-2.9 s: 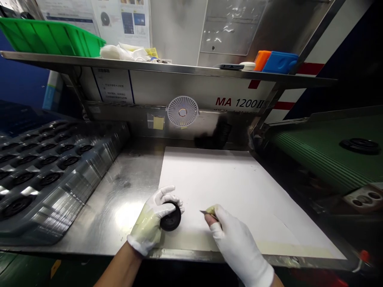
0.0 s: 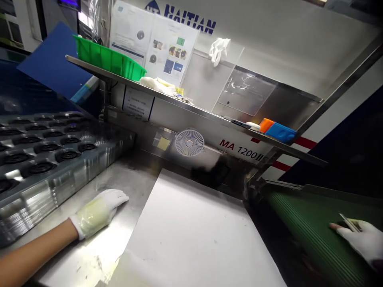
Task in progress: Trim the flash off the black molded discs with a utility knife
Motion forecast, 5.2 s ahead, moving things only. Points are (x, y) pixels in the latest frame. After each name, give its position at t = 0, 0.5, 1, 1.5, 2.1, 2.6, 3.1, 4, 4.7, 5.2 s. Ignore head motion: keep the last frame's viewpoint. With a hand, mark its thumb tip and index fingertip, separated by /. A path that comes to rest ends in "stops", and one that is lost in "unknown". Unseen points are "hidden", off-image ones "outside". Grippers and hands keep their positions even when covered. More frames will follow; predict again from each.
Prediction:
utility knife: hidden hidden (175, 248) (161, 262) (149, 269) (142, 271) (148, 263) (143, 268) (148, 266) (147, 267)
black molded disc: hidden hidden (142, 270) (144, 265) (142, 253) (141, 253) (140, 254) (140, 250) (139, 255) (139, 255)
left hand: (122, 206)/(133, 202) (157, 228)/(162, 224) (154, 240)/(158, 241) (158, 236)/(158, 232) (150, 233)/(154, 220) (150, 225)/(148, 220) (152, 225)/(151, 223) (146, 230)/(151, 220) (147, 233)/(153, 221) (147, 234)/(153, 222)

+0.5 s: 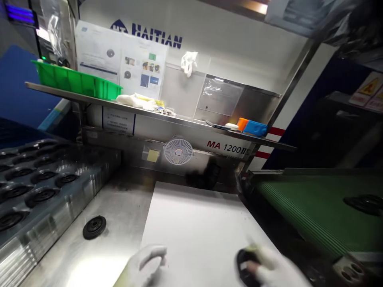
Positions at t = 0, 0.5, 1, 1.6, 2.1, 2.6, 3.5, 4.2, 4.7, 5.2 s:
utility knife: hidden (181, 274) outside outside outside outside outside outside outside outside
left hand: (159, 256)/(164, 249) (157, 272)/(163, 271) (161, 267)/(160, 262) (152, 265)/(155, 248) (150, 256)/(148, 250) (153, 255)/(151, 252) (148, 262)/(151, 248) (148, 267)/(153, 248) (149, 267)/(154, 249) (147, 269)/(153, 250)

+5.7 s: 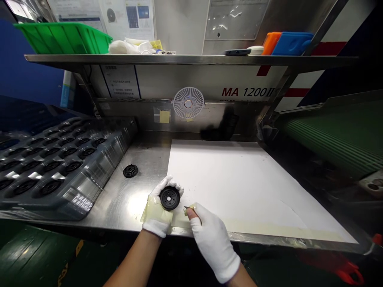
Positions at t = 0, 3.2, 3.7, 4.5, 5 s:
utility knife: (189, 208) hidden (216, 221) (216, 221) (217, 224)
black molded disc: (169, 198) (173, 225) (175, 226) stops
left hand: (169, 180)/(170, 178) (173, 200)/(189, 225) (173, 202)/(188, 227) (174, 202)/(190, 231) (174, 202)/(187, 231)

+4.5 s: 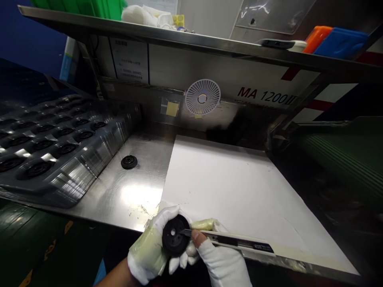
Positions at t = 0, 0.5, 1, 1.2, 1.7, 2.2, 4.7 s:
utility knife: (224, 239) (224, 242) (234, 239) (238, 238) (230, 243) (235, 250) (361, 180)
black molded disc: (176, 234) (176, 235) (175, 234) (178, 227) (182, 231) (182, 230) (123, 161)
left hand: (175, 205)/(191, 243) (175, 205)/(188, 242) (174, 205)/(190, 236) (177, 211)/(192, 217) (189, 229)/(192, 222) (192, 231)/(193, 224) (217, 216)/(214, 204)

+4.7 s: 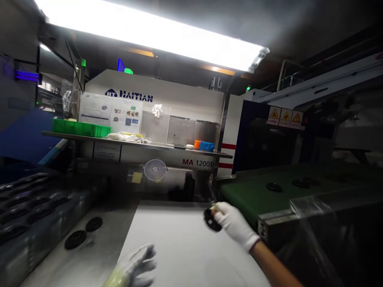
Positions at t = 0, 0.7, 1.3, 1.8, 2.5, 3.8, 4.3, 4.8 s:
utility knife: (214, 208) (146, 282) (137, 280) (142, 275) (140, 279) (139, 282) (139, 283) outside
black molded disc: (212, 219) (120, 282) (129, 268) (130, 272) (131, 268) (129, 271) (128, 273) (127, 277)
left hand: (146, 247)/(149, 245) (126, 257)/(128, 253) (134, 245)/(134, 244) (134, 250)/(136, 243) (135, 244)/(136, 242) (132, 247)/(131, 247) (133, 248)/(132, 248) (131, 258)/(138, 246)
right hand: (215, 210)/(213, 215) (150, 283)/outside (140, 280)/outside (145, 277)/outside (142, 282)/outside (141, 286)/outside (142, 286)/outside outside

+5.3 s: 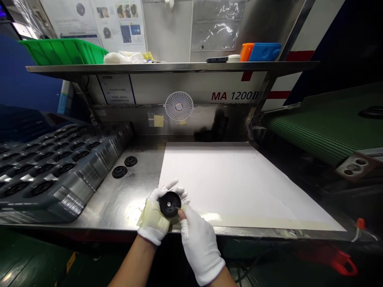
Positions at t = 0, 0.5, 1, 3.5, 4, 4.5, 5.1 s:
utility knife: (180, 210) (174, 215) (198, 209) hidden outside (187, 185) (193, 193)
black molded disc: (170, 204) (168, 202) (173, 215) (153, 184) (136, 184) (117, 185) (117, 185)
black molded disc: (373, 112) (373, 112) (373, 112) hidden hidden (182, 204) (167, 202)
left hand: (170, 189)/(176, 181) (166, 184)/(168, 182) (173, 219)/(180, 189) (155, 176)/(160, 169) unknown
right hand: (184, 212)/(180, 218) (178, 215)/(175, 226) (193, 206)/(197, 213) unknown

